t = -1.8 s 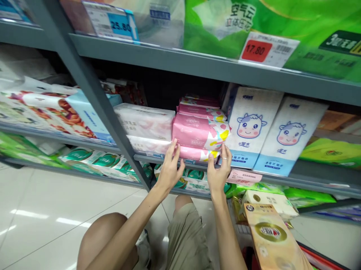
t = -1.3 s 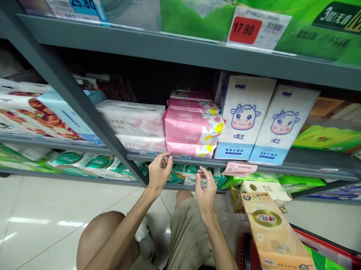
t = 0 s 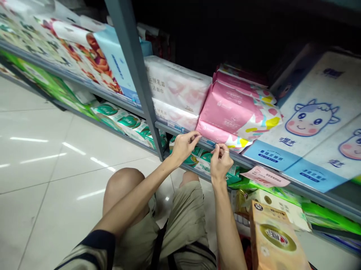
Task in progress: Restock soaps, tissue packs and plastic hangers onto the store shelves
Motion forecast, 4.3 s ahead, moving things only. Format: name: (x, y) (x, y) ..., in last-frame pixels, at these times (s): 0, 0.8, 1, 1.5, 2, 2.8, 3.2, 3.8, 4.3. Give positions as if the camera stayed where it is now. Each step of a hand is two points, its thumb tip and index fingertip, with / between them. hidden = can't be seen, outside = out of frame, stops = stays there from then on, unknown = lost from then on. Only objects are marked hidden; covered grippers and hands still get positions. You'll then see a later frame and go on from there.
left hand: (201, 137)/(200, 138) (200, 137)/(199, 137) (200, 137)/(199, 136) (199, 137)/(200, 138) (198, 137)/(200, 140) (200, 138)/(200, 135) (199, 130)/(197, 126) (202, 135)/(205, 126) (204, 150)/(205, 146)
right hand: (217, 146)/(216, 146) (216, 146)/(218, 144) (215, 145)/(217, 144) (217, 146)/(215, 145) (217, 145)/(214, 146) (221, 148)/(224, 146) (243, 146)/(253, 140) (245, 146)/(257, 137) (239, 202)/(248, 190)

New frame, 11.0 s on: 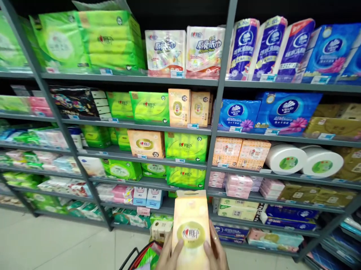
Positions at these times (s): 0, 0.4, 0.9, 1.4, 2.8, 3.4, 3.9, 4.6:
orange tissue multipack with gold oval logo: (191, 232) (193, 125) (202, 99) (201, 105) (200, 106) (200, 107) (199, 109) (196, 124)
left hand: (184, 230)/(183, 220) (181, 133)/(180, 119) (193, 107)/(195, 102) (193, 109)/(191, 102) (193, 126)/(193, 115) (194, 124)/(192, 112) (184, 115)/(188, 115) (183, 130)/(179, 113)
right hand: (207, 239)/(207, 221) (195, 136)/(200, 131) (206, 107)/(213, 95) (204, 111)/(210, 101) unknown

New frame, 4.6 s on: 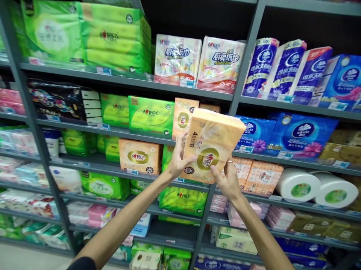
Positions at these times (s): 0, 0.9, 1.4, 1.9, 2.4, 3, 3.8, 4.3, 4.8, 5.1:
orange tissue multipack with gold oval logo: (212, 147) (191, 194) (220, 213) (231, 138) (215, 112) (211, 121) stops
left hand: (198, 154)/(191, 131) (181, 193)/(182, 183) (194, 258)/(194, 214) (216, 149)/(216, 132) (208, 121)/(204, 112) (204, 125)/(198, 114) (181, 133)/(182, 131) (195, 137)/(194, 139) (195, 137)/(193, 138) unknown
right hand: (211, 165)/(221, 146) (205, 255)/(219, 230) (218, 229)/(212, 198) (225, 149)/(251, 132) (215, 122)/(224, 110) (212, 125)/(223, 115) (208, 139)/(207, 138) (205, 139)/(205, 141) (201, 137)/(205, 141) (204, 138)/(206, 141)

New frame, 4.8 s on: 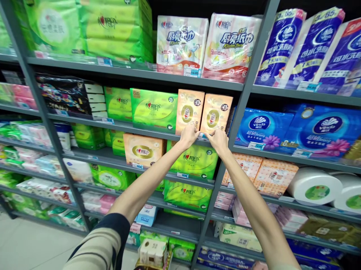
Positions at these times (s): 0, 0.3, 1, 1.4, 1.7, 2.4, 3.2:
right hand: (206, 133)/(210, 137) (210, 133)/(212, 137) (212, 134)/(211, 137) (212, 134)/(212, 137) (211, 134)/(212, 136) (219, 125)/(225, 116) (217, 129)/(231, 121)

